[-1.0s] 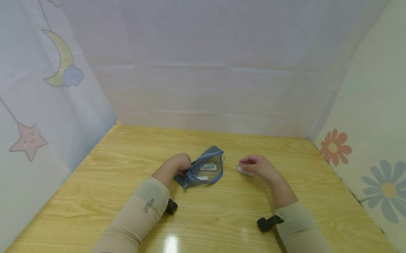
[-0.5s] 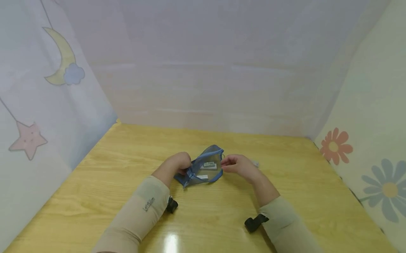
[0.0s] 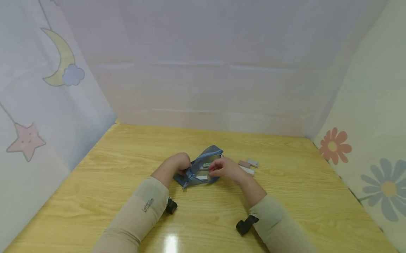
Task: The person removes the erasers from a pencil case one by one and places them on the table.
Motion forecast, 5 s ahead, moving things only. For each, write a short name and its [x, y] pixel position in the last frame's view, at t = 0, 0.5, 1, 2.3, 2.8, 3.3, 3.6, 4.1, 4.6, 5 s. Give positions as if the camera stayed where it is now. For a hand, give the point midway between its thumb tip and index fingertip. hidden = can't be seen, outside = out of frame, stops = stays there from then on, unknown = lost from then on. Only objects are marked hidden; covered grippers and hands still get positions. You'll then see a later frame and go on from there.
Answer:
small white eraser: [202, 178] [202, 178] [202, 178] [203, 177] [203, 177] [205, 175] [206, 174] [218, 168] [235, 164] [248, 162]
right hand: [213, 172] [211, 176] [209, 178] [208, 179] [209, 179] [211, 176] [212, 174] [225, 169] [241, 165] [254, 164]

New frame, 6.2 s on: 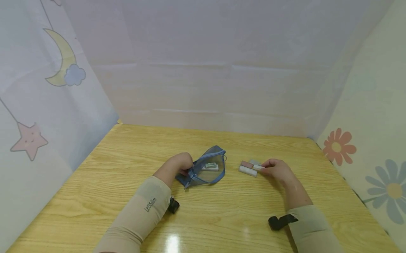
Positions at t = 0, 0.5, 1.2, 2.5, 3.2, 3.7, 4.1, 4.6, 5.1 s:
right hand: [265, 169] [264, 169] [265, 169] [249, 162] [229, 165] [222, 165] [221, 166] stops

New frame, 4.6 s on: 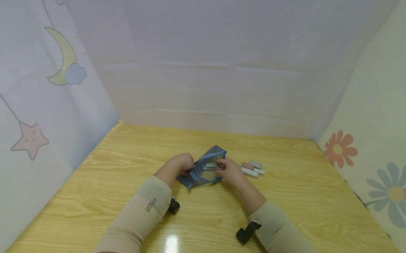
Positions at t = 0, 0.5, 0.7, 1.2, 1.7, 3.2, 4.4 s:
green-sleeved eraser: [212, 165] [212, 166] [211, 166] [211, 166] [214, 166] [243, 157] [242, 160]
right hand: [220, 168] [219, 168] [219, 169] [219, 169] [222, 166] [253, 159] [251, 160]

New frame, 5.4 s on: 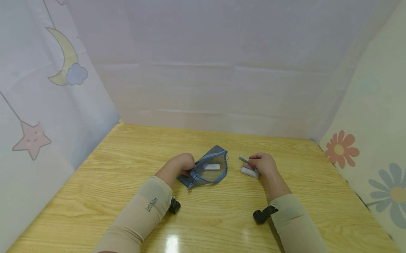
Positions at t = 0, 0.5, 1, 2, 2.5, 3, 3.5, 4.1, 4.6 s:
right hand: [254, 160] [256, 157] [246, 157] [229, 162] [225, 166] [224, 168] [222, 172] [223, 171] [230, 168]

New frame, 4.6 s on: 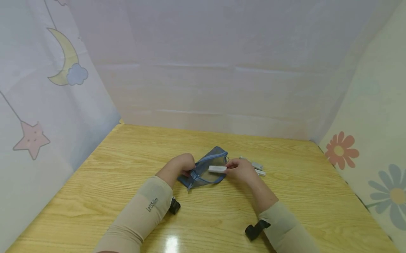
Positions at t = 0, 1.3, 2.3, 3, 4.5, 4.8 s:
long white eraser: [218, 169] [250, 154] [256, 159] stops
left hand: [199, 169] [199, 170] [199, 169] [199, 170] [209, 171] [214, 169]
right hand: [229, 169] [263, 157] [268, 160] [266, 161] [265, 153] [264, 154]

